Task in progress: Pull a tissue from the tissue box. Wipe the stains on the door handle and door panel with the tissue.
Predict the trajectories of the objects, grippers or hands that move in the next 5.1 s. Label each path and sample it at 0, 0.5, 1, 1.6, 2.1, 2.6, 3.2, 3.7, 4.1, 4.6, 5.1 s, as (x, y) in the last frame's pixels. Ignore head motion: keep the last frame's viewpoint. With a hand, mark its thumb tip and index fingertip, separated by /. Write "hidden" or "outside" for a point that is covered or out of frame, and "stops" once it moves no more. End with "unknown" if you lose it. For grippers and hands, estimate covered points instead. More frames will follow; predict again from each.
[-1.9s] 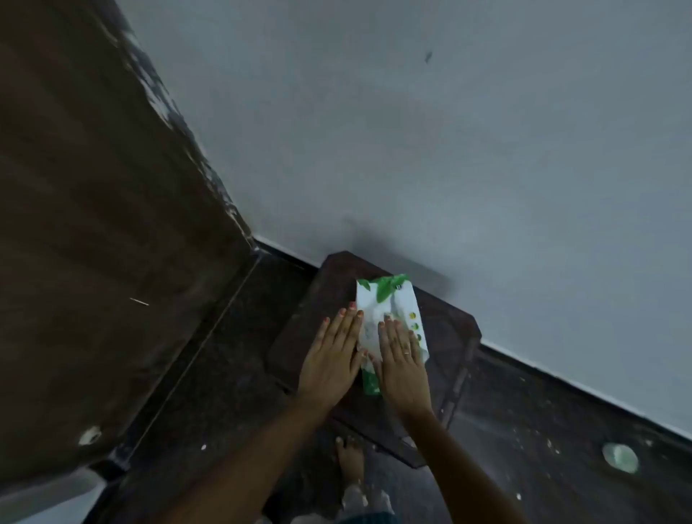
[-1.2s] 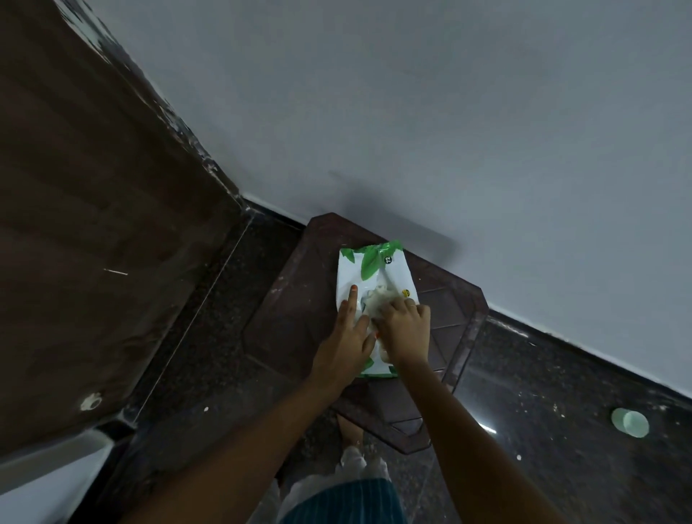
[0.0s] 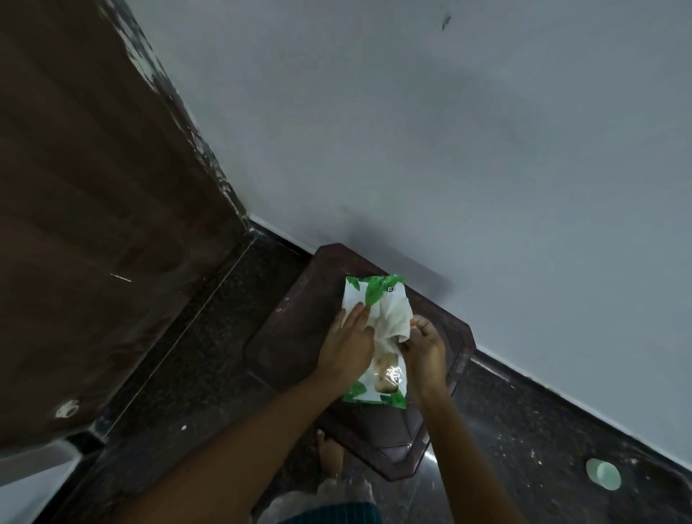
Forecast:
white tissue: (396, 319) (222, 284) outside hidden hidden hidden hidden hidden hidden hidden hidden
left hand: (373, 335)/(370, 326) (220, 289)/(232, 277) outside unknown
right hand: (403, 330)/(401, 324) (229, 297)/(221, 299) outside unknown

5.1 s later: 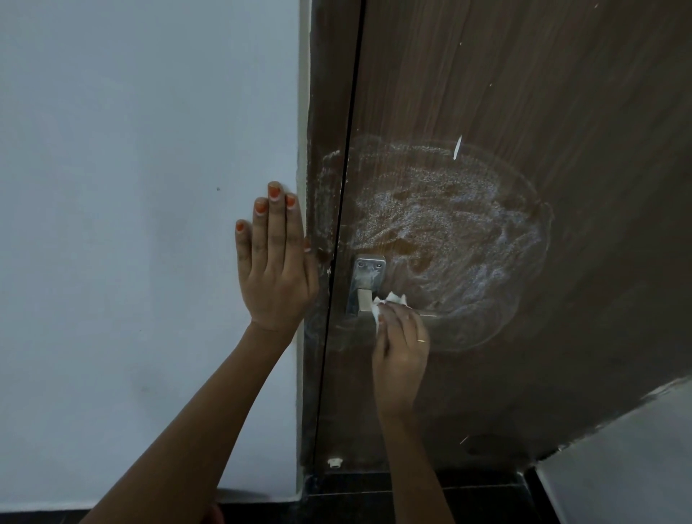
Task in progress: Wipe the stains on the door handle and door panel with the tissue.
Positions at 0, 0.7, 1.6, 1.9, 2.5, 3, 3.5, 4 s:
white tissue: (387, 304) (357, 325) (395, 304) (374, 293) (368, 290) (357, 298) (364, 299) (365, 277)
right hand: (386, 316)/(381, 302) (362, 329)/(368, 318) (383, 319)/(386, 305) (352, 315)/(352, 297) (358, 320)/(349, 306) (367, 315)/(352, 314) (381, 321)/(366, 296) (368, 300)/(363, 287)

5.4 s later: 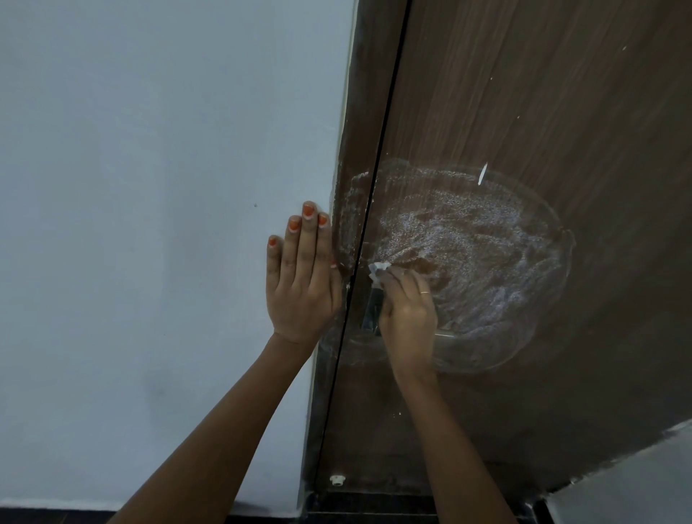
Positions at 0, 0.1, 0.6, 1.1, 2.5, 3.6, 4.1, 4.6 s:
white tissue: (379, 271) (371, 270) (373, 289) (387, 282) (358, 318) (406, 291) (387, 326) (362, 332)
right hand: (392, 289)/(381, 273) (381, 288)/(369, 275) (388, 308)/(377, 300) (399, 305)/(389, 287) (357, 351)/(363, 324) (379, 334)/(395, 297) (355, 359)/(373, 346) (371, 332)/(374, 325)

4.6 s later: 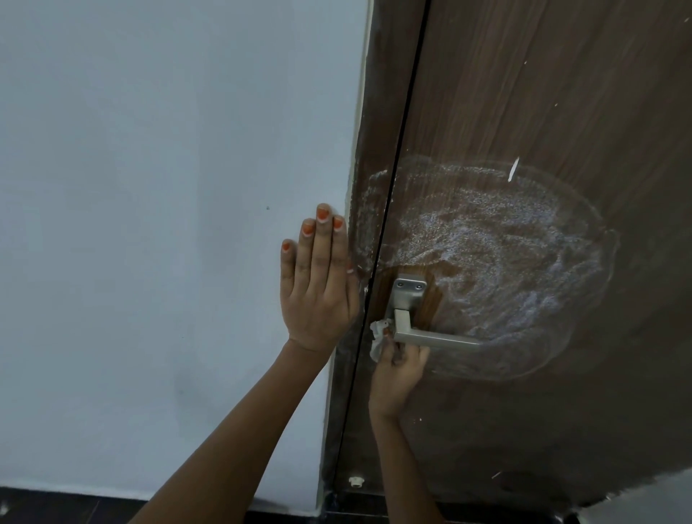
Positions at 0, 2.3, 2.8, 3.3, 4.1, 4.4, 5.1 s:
white tissue: (381, 337) hidden hidden (446, 355) (406, 317) (461, 333) (466, 347)

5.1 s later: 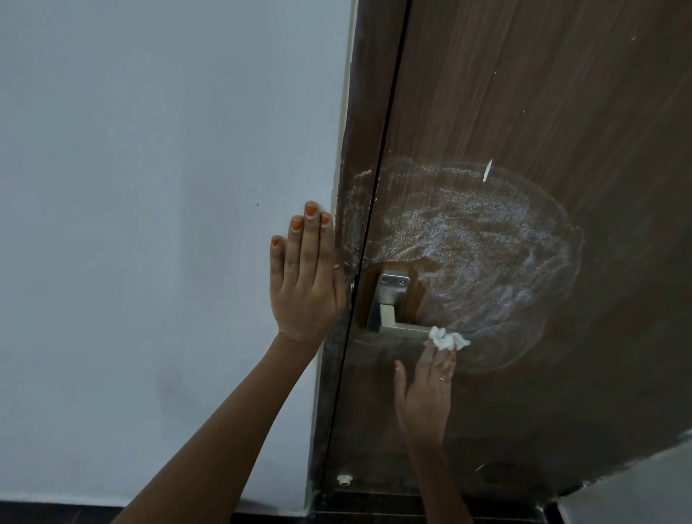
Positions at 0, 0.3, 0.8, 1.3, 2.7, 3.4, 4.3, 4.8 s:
white tissue: (448, 339) (410, 333) (373, 308) (382, 284) (408, 272) (399, 227) (466, 223) (422, 205)
right hand: (403, 353)/(426, 348) (378, 356)/(395, 332) (381, 325)/(375, 310) (390, 310)/(380, 294) (416, 286)/(414, 261) (399, 242)/(403, 222) (459, 235)/(468, 222) (422, 219)/(428, 200)

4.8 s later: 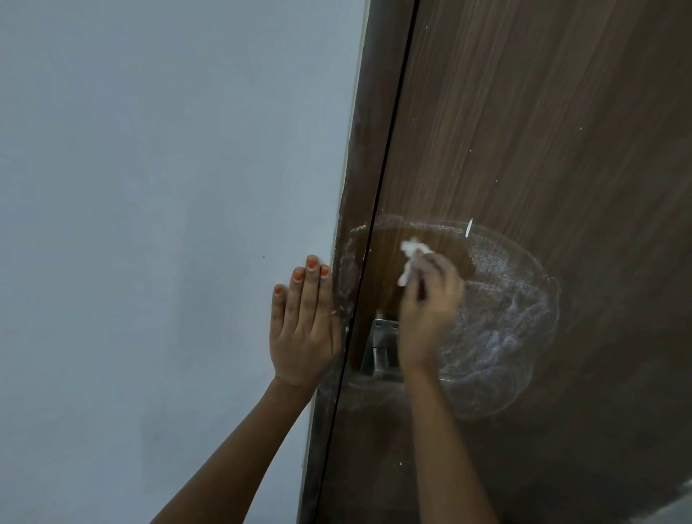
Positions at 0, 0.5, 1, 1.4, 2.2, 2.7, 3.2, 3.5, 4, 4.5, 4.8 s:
white tissue: (412, 256) (356, 237) (342, 260) (352, 262) (481, 265) (527, 261) (501, 230) (509, 285) (511, 267) (521, 283) (428, 308)
right hand: (412, 269)/(417, 252) (362, 258)/(364, 240) (338, 290)/(338, 267) (364, 277)/(362, 261) (484, 276)/(493, 261) (526, 270)/(533, 259) (503, 241)/(508, 226) (506, 292)/(511, 282) (510, 278)/(515, 265) (520, 292)/(528, 280) (430, 325)/(433, 309)

